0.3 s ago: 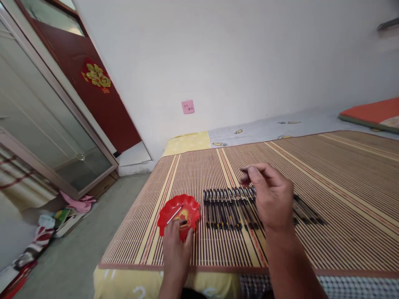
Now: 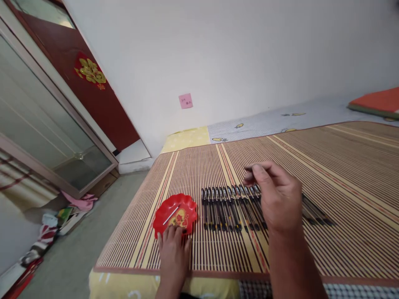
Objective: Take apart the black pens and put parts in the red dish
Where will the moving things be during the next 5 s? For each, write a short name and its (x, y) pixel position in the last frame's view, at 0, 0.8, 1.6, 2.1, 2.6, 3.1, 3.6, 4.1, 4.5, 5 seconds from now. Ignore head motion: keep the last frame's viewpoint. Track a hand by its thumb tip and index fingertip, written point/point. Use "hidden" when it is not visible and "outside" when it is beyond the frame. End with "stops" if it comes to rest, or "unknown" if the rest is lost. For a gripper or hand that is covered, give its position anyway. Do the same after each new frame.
black gel pen: (204, 210) (204, 210) (200, 209) (196, 211) (201, 210) (204, 213) (200, 209) (204, 209) (205, 208) (211, 215)
left hand: (185, 237)/(185, 232) (203, 225)/(208, 220) (199, 224)/(202, 216) (201, 221)/(201, 218) (203, 216)/(202, 212) (205, 217)/(204, 215) (205, 213)/(206, 218) (218, 211)/(216, 214) (220, 212)/(215, 216) (207, 208)/(216, 210)
right hand: (255, 166)/(247, 170) (261, 168)/(253, 171) (259, 168)/(252, 171) (257, 168)/(251, 172) (257, 169)/(250, 172) (260, 167)/(253, 173) (256, 168)/(250, 172) (223, 183)/(218, 188) (220, 187)/(218, 193) (228, 179)/(227, 181)

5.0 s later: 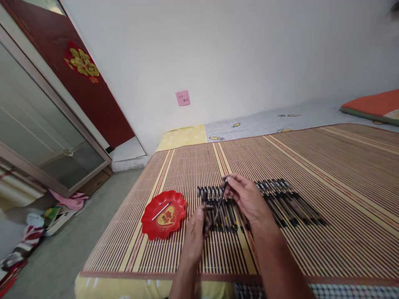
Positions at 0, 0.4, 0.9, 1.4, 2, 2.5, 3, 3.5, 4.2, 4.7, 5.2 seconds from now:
black gel pen: (206, 216) (208, 216) (209, 214) (209, 211) (208, 211) (210, 211) (214, 206) (208, 216) stops
left hand: (202, 209)/(211, 210) (206, 214)/(211, 212) stops
right hand: (226, 179)/(224, 180) (248, 167)/(246, 170) (245, 169)/(241, 170) (246, 169)/(243, 170) (245, 169)/(243, 170) (244, 170)/(242, 170) (229, 177)/(224, 176) (212, 191)/(208, 193) (213, 191)/(211, 192) (214, 190)/(211, 191) (216, 186)/(210, 190)

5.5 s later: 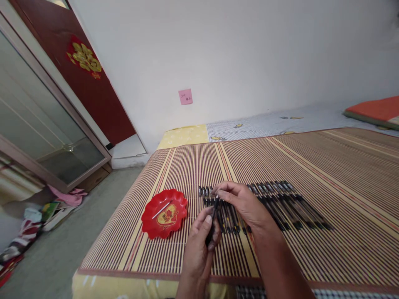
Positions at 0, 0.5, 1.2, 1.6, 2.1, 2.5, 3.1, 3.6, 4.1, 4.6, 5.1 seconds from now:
black gel pen: (213, 218) (214, 218) (212, 217) (213, 219) (207, 215) (174, 211) (170, 213) (178, 211) (188, 210) (204, 207) (203, 209)
left hand: (211, 215)/(214, 209) (214, 215)/(214, 208) (211, 214)/(210, 209) (213, 215)/(212, 208) (208, 213)/(209, 210) (175, 206)/(174, 203) (170, 207)/(172, 203) (179, 207)/(180, 204) (190, 208)/(193, 206) (204, 213)/(205, 210) (204, 212)/(204, 209)
right hand: (217, 191)/(215, 194) (217, 192)/(216, 196) (214, 193)/(213, 195) (215, 193)/(215, 197) (213, 193)/(211, 196) (206, 187)/(204, 189) (199, 187)/(198, 188) (196, 200)/(195, 198) (206, 193)/(206, 189) (213, 191)/(213, 187) (206, 199)/(207, 196)

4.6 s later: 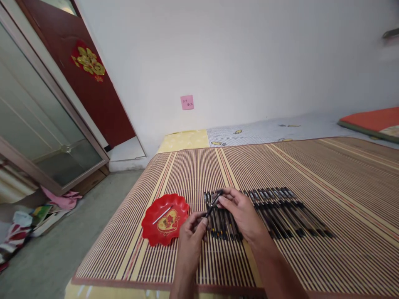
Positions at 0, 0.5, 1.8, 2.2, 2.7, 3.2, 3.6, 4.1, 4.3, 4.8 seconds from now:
black gel pen: (208, 213) (207, 215) (181, 205) (180, 209) stops
left hand: (208, 219)/(209, 216) (209, 218)/(207, 215) (179, 204)/(178, 202) (208, 221)/(206, 211) (206, 218)/(204, 209) (204, 223)/(201, 214) (204, 225)/(200, 218) (202, 223)/(201, 216) (202, 221)/(201, 216) (218, 219)/(210, 215)
right hand: (218, 197)/(217, 192) (210, 204)/(211, 202) (232, 192)/(229, 192) (234, 191)/(231, 191) (235, 190)/(231, 190) (235, 189)/(232, 190) (235, 190)/(231, 190) (235, 190)/(232, 191) (233, 192)/(230, 193) (217, 200)/(217, 204)

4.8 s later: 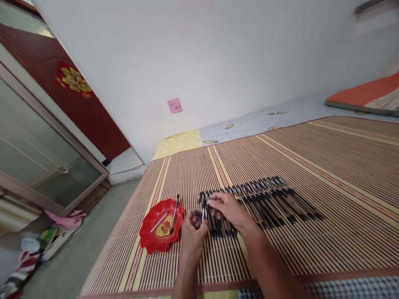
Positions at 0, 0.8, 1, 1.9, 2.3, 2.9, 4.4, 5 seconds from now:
black gel pen: (203, 213) (192, 215) (196, 215) (203, 217) (202, 221) (205, 217) (203, 228) (206, 226)
left hand: (209, 219)/(202, 216) (208, 219)/(205, 222) (203, 216)/(210, 219) (208, 219)/(214, 217) (208, 222)/(212, 217) (208, 221)/(211, 216) (210, 221)/(211, 221) (212, 220)/(213, 220)
right hand: (206, 200)/(207, 204) (206, 197)/(207, 200) (210, 194)/(211, 197) (234, 177)/(232, 178) (236, 177)/(235, 176) (227, 183)/(226, 182) (210, 202)/(209, 205) (213, 195)/(209, 201)

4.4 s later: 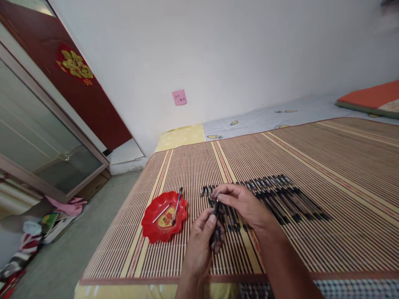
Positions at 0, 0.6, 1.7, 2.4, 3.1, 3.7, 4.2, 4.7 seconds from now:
black gel pen: (215, 221) (217, 219) (196, 192) (198, 193) (204, 204) (221, 206) (222, 205) (218, 209)
left hand: (217, 214)/(217, 215) (218, 214)/(219, 213) (201, 192)/(200, 192) (201, 193)/(199, 189) (216, 210)/(212, 202) (226, 212)/(227, 212) (222, 212)/(222, 211) (223, 212)/(219, 212)
right hand: (218, 196)/(216, 198) (221, 189)/(216, 195) (229, 180)/(227, 183) (235, 178)/(232, 183) (222, 201)/(218, 194) (234, 179)/(229, 171) (227, 188)/(221, 181) (221, 195)/(218, 190)

